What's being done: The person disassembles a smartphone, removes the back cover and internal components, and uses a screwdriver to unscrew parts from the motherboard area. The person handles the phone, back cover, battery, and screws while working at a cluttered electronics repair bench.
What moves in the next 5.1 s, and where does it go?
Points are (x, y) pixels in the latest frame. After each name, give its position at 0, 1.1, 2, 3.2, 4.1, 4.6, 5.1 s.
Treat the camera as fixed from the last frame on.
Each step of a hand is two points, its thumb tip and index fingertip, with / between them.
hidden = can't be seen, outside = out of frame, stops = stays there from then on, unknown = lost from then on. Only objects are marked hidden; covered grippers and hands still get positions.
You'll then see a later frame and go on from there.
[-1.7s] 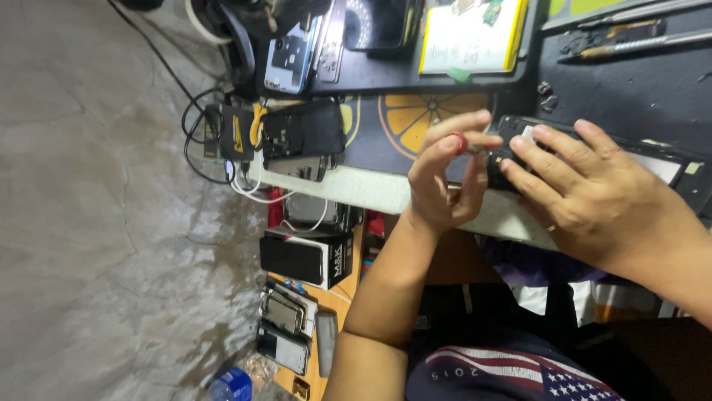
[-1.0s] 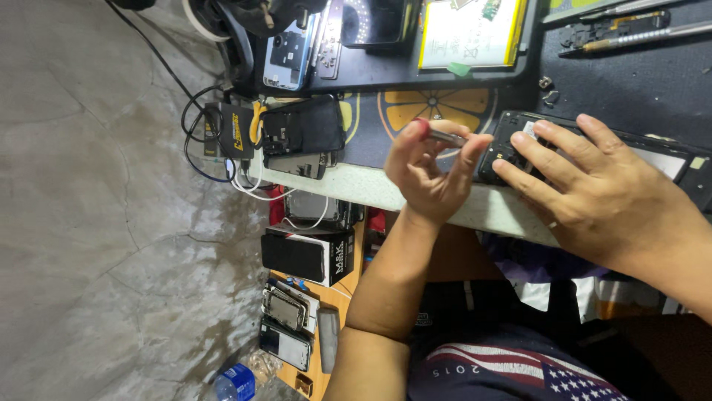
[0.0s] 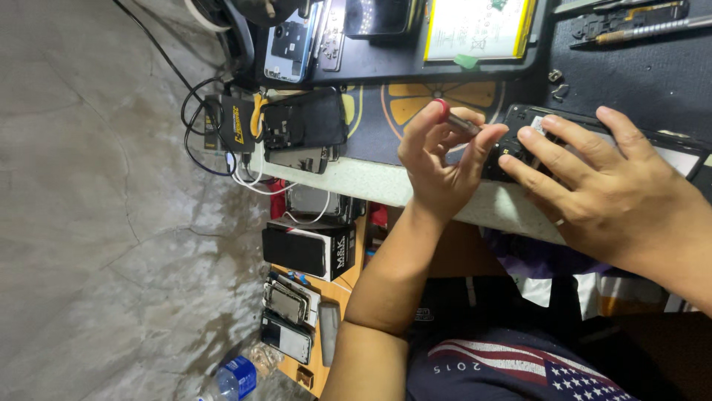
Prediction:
red-capped precision screwdriver: (467, 128) (445, 124) (471, 131) (494, 125) stops
black smartphone with exposed battery: (606, 160) (605, 164) (602, 177) (615, 184) stops
left hand: (492, 133)/(436, 103) (476, 126)/(410, 97) (491, 134)/(440, 127) (497, 131)/(473, 115) (507, 122)/(466, 107) stops
right hand: (526, 195)/(505, 156) (537, 197)/(505, 160) (540, 215)/(504, 179) (535, 220)/(514, 184) (538, 217)/(511, 180) (536, 214)/(512, 179) (534, 212)/(513, 179)

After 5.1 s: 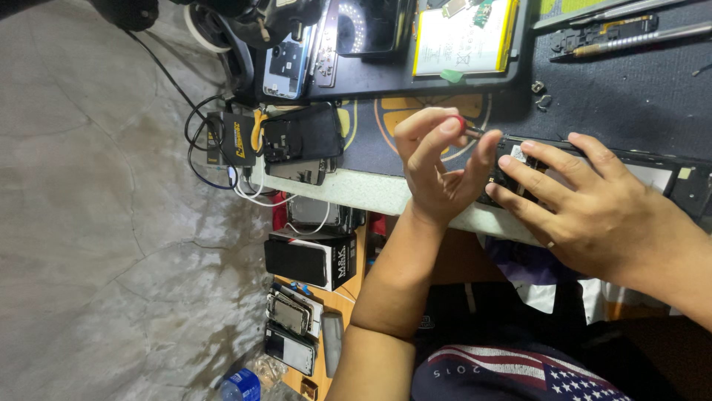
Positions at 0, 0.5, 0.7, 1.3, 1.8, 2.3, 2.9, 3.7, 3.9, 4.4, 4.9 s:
red-capped precision screwdriver: (474, 133) (447, 117) (442, 113) (446, 105) (429, 110) (436, 109) (432, 127) (503, 138) (507, 135) stops
left hand: (492, 130)/(451, 117) (461, 129)/(398, 107) (467, 117)/(462, 100) (479, 120)/(467, 85) (461, 117)/(447, 88) (477, 124)/(449, 82) (460, 131)/(434, 107) (517, 146)/(489, 126) (518, 145)/(490, 123) (505, 145)/(518, 123) (512, 138)/(489, 116)
right hand: (524, 216)/(502, 185) (525, 219)/(498, 183) (529, 215)/(496, 182) (537, 219)/(509, 185) (540, 221)/(502, 185) (543, 221)/(503, 185) (516, 214)/(493, 182) stops

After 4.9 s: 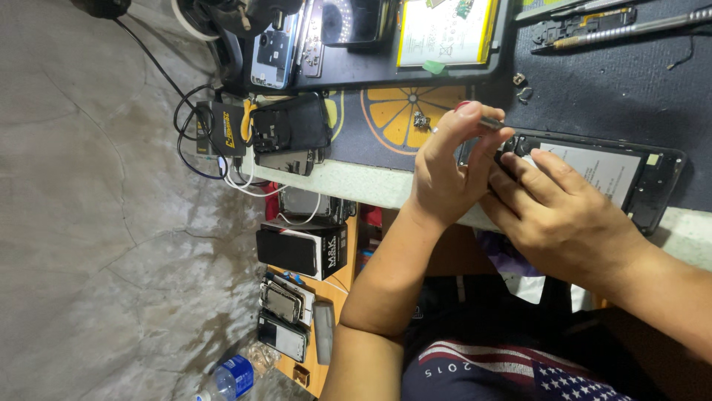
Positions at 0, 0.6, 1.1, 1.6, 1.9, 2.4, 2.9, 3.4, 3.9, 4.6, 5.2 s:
red-capped precision screwdriver: (491, 123) (503, 129) (505, 123) (504, 121) (503, 121) (503, 128) (513, 133) (510, 128) (472, 122) (423, 109) (428, 140)
left hand: (498, 131)/(473, 108) (521, 131)/(490, 114) (530, 126)/(505, 87) (525, 130)/(510, 104) (512, 124)/(490, 104) (518, 136)/(486, 112) (516, 134)/(495, 117) (514, 141)/(498, 119) (490, 132)/(433, 99) (462, 123)/(444, 87) (452, 146)/(421, 124)
right hand: (502, 206)/(479, 174) (507, 210)/(483, 175) (507, 213)/(486, 184) (506, 209)/(488, 182) (504, 209)/(482, 181) (499, 202)/(502, 189) (516, 206)/(496, 183) (516, 202)/(499, 181) (515, 207)/(490, 177) (515, 206)/(492, 172) (517, 199)/(505, 163)

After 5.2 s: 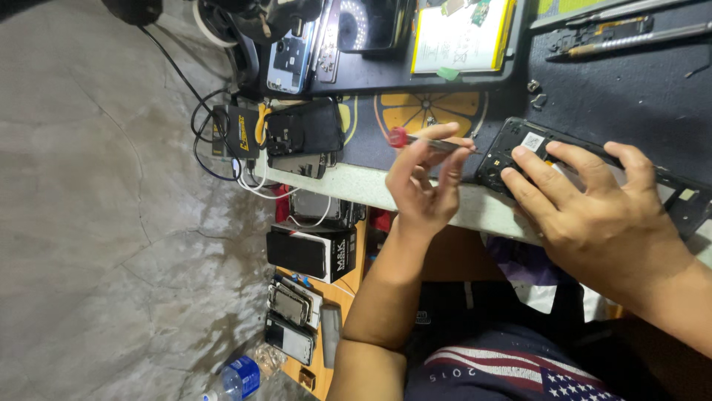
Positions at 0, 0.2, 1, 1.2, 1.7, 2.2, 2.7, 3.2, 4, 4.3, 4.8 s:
red-capped precision screwdriver: (439, 144) (453, 148) (453, 168) (456, 169) (477, 171) (470, 156) (472, 162) (474, 162) (457, 167) (427, 146) (433, 115)
black smartphone with exposed battery: (592, 187) (591, 188) (588, 191) (589, 193) (591, 195) (596, 197) stops
left hand: (464, 150)/(433, 127) (472, 155)/(415, 135) (472, 167)/(421, 163) (476, 168)/(429, 160) (475, 174)/(469, 158) (488, 164)/(455, 144) (486, 166)/(451, 146) (486, 166)/(458, 146) (482, 167)/(428, 159) (462, 148)/(403, 138) (473, 123)/(456, 91)

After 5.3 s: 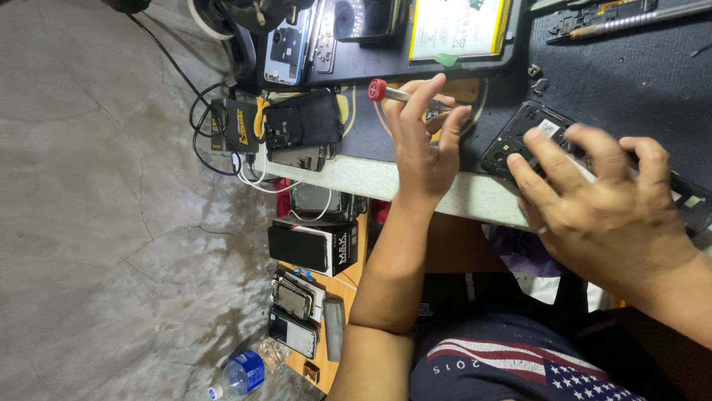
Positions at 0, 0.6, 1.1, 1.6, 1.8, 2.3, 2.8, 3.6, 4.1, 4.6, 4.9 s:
red-capped precision screwdriver: (418, 100) (438, 141) (440, 144) (447, 143) (445, 142) (439, 141) (435, 143) (445, 145) (453, 128) (478, 111) (492, 103)
black smartphone with exposed battery: (595, 186) (559, 190) (532, 183) (526, 184) (525, 183) (521, 189) (523, 189) (521, 192) (522, 192) (528, 189) (532, 189)
left hand: (464, 108)/(439, 77) (470, 143)/(400, 124) (462, 146)/(398, 140) (465, 148)/(414, 143) (463, 149)/(412, 139) (460, 144)/(404, 139) (456, 145)/(398, 139) (463, 149)/(416, 143) (468, 132)/(428, 114) (504, 129)/(462, 96) (516, 124)/(483, 99)
right hand: (525, 194)/(522, 155) (535, 214)/(543, 153) (513, 201)/(535, 131) (507, 203)/(527, 133) (506, 203)/(528, 134) (504, 204)/(525, 139) (508, 207)/(529, 141) (508, 210)/(527, 141) (511, 211)/(529, 142) (508, 211)/(526, 138) (511, 205)/(530, 142)

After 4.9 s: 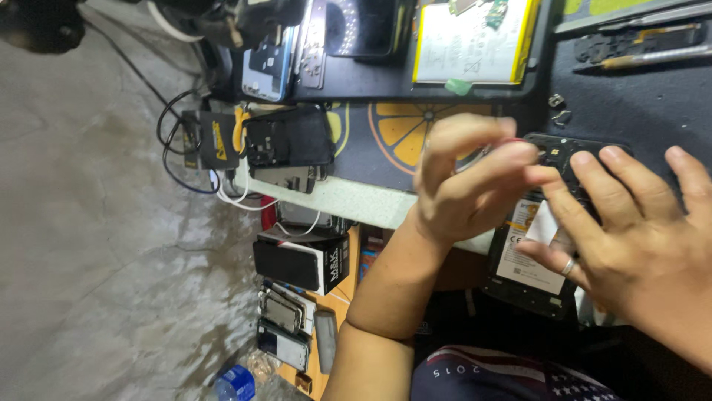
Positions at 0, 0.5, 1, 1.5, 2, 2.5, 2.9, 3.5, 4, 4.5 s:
red-capped precision screwdriver: (523, 149) (521, 158) (519, 157) (516, 155) (515, 158) (482, 147) (499, 150) (518, 160) (506, 151) (498, 149)
left hand: (547, 170)/(517, 150) (550, 168)/(518, 149) (537, 160)/(500, 144) (535, 164)/(492, 147) (532, 166)/(489, 146) (506, 155)/(439, 130) (514, 157)/(471, 130) (528, 163)/(509, 146) (536, 160)/(476, 135) (524, 154)/(469, 124)

